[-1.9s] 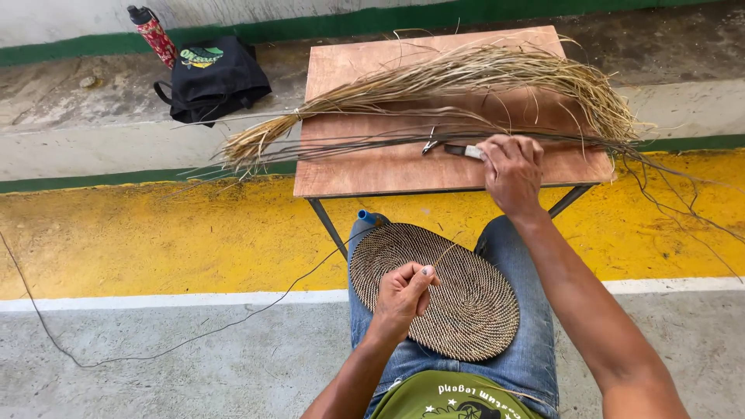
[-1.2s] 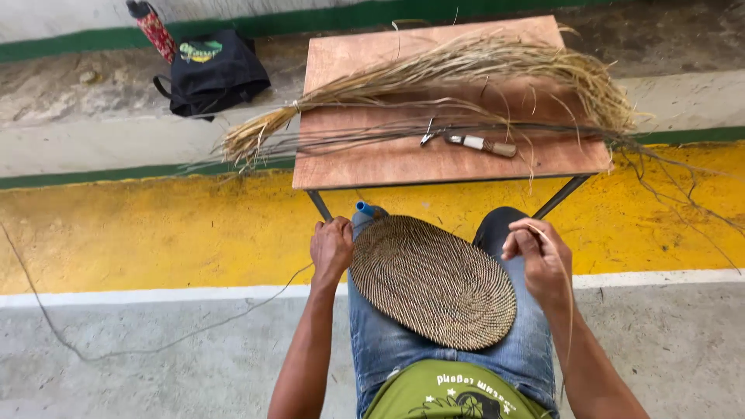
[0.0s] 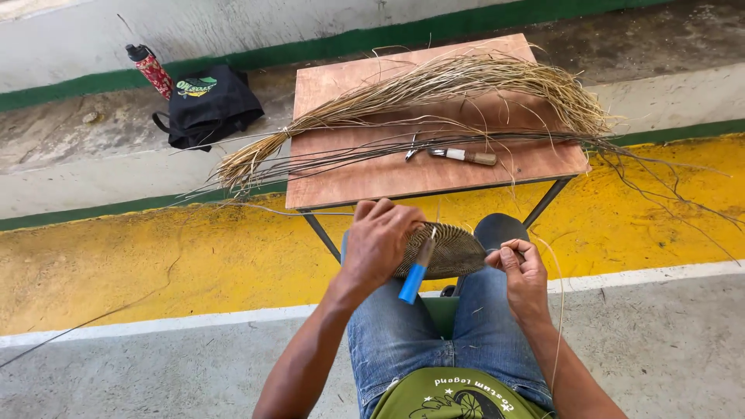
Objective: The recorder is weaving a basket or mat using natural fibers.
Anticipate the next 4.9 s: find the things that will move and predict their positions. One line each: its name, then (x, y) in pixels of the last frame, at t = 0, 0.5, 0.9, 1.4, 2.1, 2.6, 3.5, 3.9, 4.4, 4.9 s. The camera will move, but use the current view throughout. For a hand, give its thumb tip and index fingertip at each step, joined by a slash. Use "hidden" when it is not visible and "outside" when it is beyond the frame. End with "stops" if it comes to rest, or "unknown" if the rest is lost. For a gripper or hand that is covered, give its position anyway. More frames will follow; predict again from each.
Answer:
oval woven mat: (433, 251) (438, 253) (438, 244) (448, 253) (445, 260) (446, 264) (442, 257) (438, 255) (424, 262) (426, 254)
blue-handled awl: (418, 269) (444, 294) (471, 329) (499, 253) (500, 281) (501, 285) (489, 256) (486, 263) (483, 270) (483, 262)
thin pale fiber strand: (559, 274) (520, 250) (517, 305) (545, 259) (542, 276) (544, 278) (527, 284) stops
left hand: (420, 222)/(417, 219) (442, 247)/(441, 242) (442, 230)/(435, 227) (448, 251)/(443, 244) (443, 268)/(437, 255) (441, 274)/(436, 262) (441, 264)/(434, 252) (435, 262)/(425, 250) (423, 278)/(399, 272) (433, 257)/(400, 257)
right hand: (504, 251)/(502, 246) (464, 272)/(457, 273) (458, 302)/(451, 303) (477, 225)/(473, 222) (471, 242)/(467, 242) (471, 246)/(466, 247) (460, 250)/(456, 245) (451, 262)/(455, 250) (451, 267)/(456, 257) (450, 255)/(456, 247)

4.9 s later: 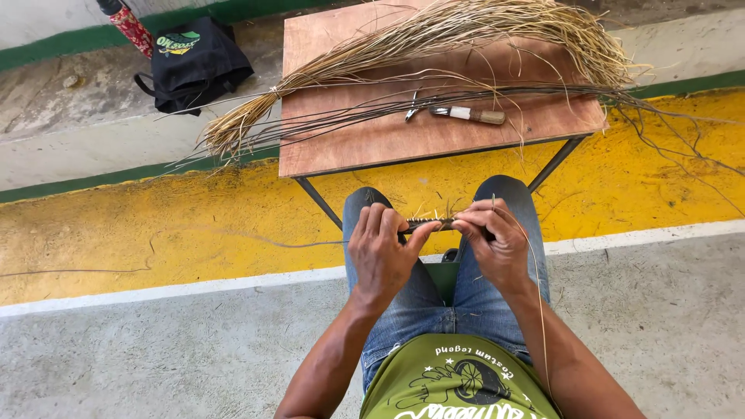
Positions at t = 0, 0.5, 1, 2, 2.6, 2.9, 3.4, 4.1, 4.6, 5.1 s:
oval woven mat: (428, 225) (437, 214) (437, 212) (440, 213) stops
blue-handled awl: (489, 232) hidden hidden hidden (506, 191) (506, 190) (500, 191) (467, 304) (457, 282) (453, 269)
thin pale fiber strand: (533, 256) (548, 269) hidden hidden (555, 325) (557, 326) (556, 337) (488, 259) (502, 272) (500, 285)
left hand: (436, 227)/(401, 228) (433, 193)/(438, 185) (436, 194)/(451, 180) (439, 198)/(449, 185) (434, 213)/(448, 196) (433, 215)/(447, 196) (437, 216)/(446, 201) (444, 207)/(438, 200) stops
right hand: (454, 225)/(461, 216) (548, 243)/(534, 231) (461, 207)/(470, 193) unknown

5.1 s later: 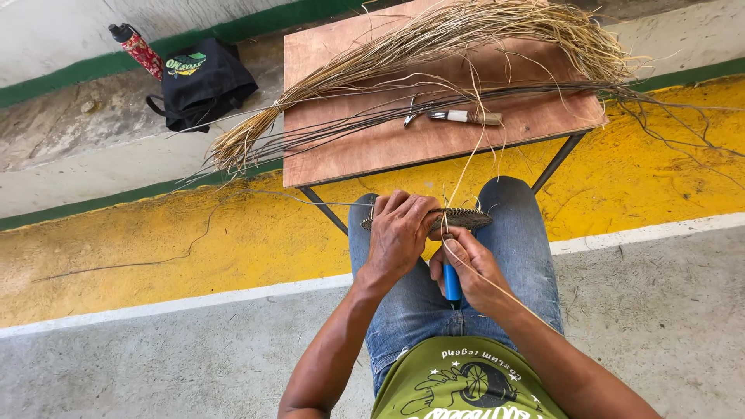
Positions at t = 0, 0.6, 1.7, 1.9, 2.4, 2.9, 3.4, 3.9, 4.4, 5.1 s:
blue-handled awl: (451, 274) (449, 276) (537, 236) (585, 248) outside (526, 203) (531, 182) (523, 193) (495, 202) (483, 201)
thin pale fiber strand: (498, 287) (501, 290) (501, 207) (595, 202) (505, 294) (571, 335) (558, 329) (561, 320) (557, 359) (564, 339)
right hand: (448, 243)/(433, 238) (446, 244)/(435, 239) (546, 200)/(536, 201) (715, 180)/(672, 191) (679, 196)/(659, 183) (501, 177)/(500, 169) (496, 166)/(494, 158) (491, 175)/(487, 168) (461, 193)/(458, 184) (449, 205)/(445, 200)

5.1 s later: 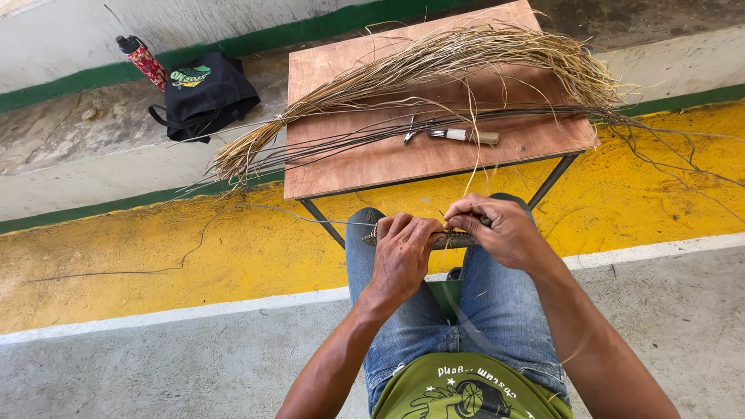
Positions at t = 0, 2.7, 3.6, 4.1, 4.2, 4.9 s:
blue-handled awl: (484, 220) (734, 274) (661, 330) (625, 358) (602, 338) (492, 243)
thin pale fiber strand: (565, 361) (537, 315) (546, 225) (483, 257) (533, 299) (640, 302)
left hand: (442, 237)/(441, 227) (448, 229)/(442, 220) (437, 214)/(440, 206) (438, 198)/(436, 196) (437, 196)/(434, 194) (440, 217)/(443, 208)
right hand: (451, 223)/(447, 218) outside (451, 220)/(452, 210) (576, 387)/(577, 377) (632, 394)/(632, 379) (468, 200)/(461, 197)

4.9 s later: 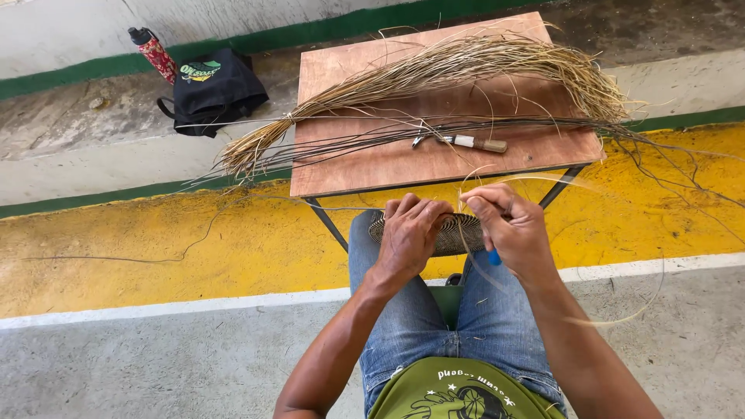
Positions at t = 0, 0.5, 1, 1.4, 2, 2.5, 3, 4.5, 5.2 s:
blue-handled awl: (496, 246) (499, 229) (497, 230) (495, 231) (492, 232) (493, 200) hidden (510, 269) (555, 263)
thin pale fiber strand: (640, 310) (618, 321) (639, 199) (593, 202) (608, 206) (496, 149) (528, 126) (476, 229) (515, 229)
left hand: (445, 219)/(448, 210) (439, 222)/(444, 211) (441, 218)/(447, 207) (435, 196)/(446, 188) (440, 205)/(451, 192) (441, 206)/(453, 195) (441, 205)/(458, 190) (442, 207)/(462, 190) (449, 210)/(463, 199)
right hand: (475, 202)/(468, 199) (469, 201)/(469, 201) (467, 204)/(461, 200) (501, 219)/(498, 210) (454, 223)/(458, 208) (468, 184)/(468, 183) (463, 217)/(459, 204) (509, 242)/(505, 239) (560, 237)/(556, 228)

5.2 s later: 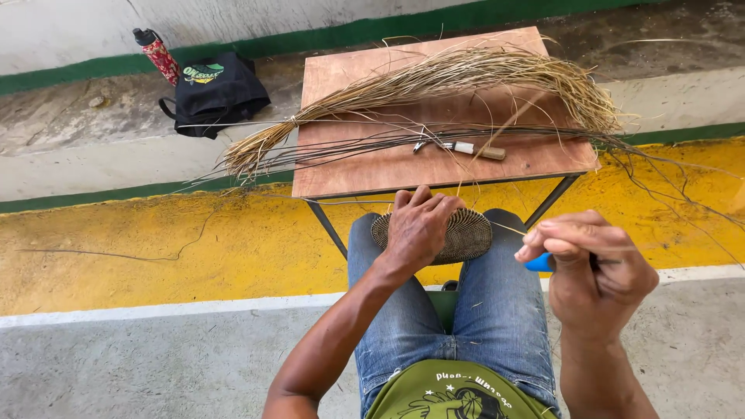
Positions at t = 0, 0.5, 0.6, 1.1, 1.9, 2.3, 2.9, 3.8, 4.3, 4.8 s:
blue-handled awl: (551, 263) hidden hidden hidden hidden (667, 330) (505, 237) (507, 250) (526, 223) (496, 214)
thin pale fiber strand: (512, 230) (465, 109) (469, 111) (440, 123) (448, 119) (502, 353) (489, 170) (498, 185) (523, 159) (566, 175)
left hand: (446, 214)/(460, 202) (445, 210)/(456, 199) (447, 207)/(452, 199) (441, 209)/(462, 189) (443, 199)/(460, 186) (448, 205)/(464, 194) (450, 226)/(468, 205) (446, 225)/(455, 209) (446, 215)/(453, 203) (454, 217)/(459, 210)
right hand: (556, 238)/(553, 230) (465, 214)/(466, 206) (465, 205)/(468, 200) (461, 181)/(462, 182) (479, 225)/(474, 226) (605, 232)/(608, 228) (472, 194)/(468, 190) (464, 207)/(459, 209) (508, 205)/(517, 197) (472, 200)/(473, 197)

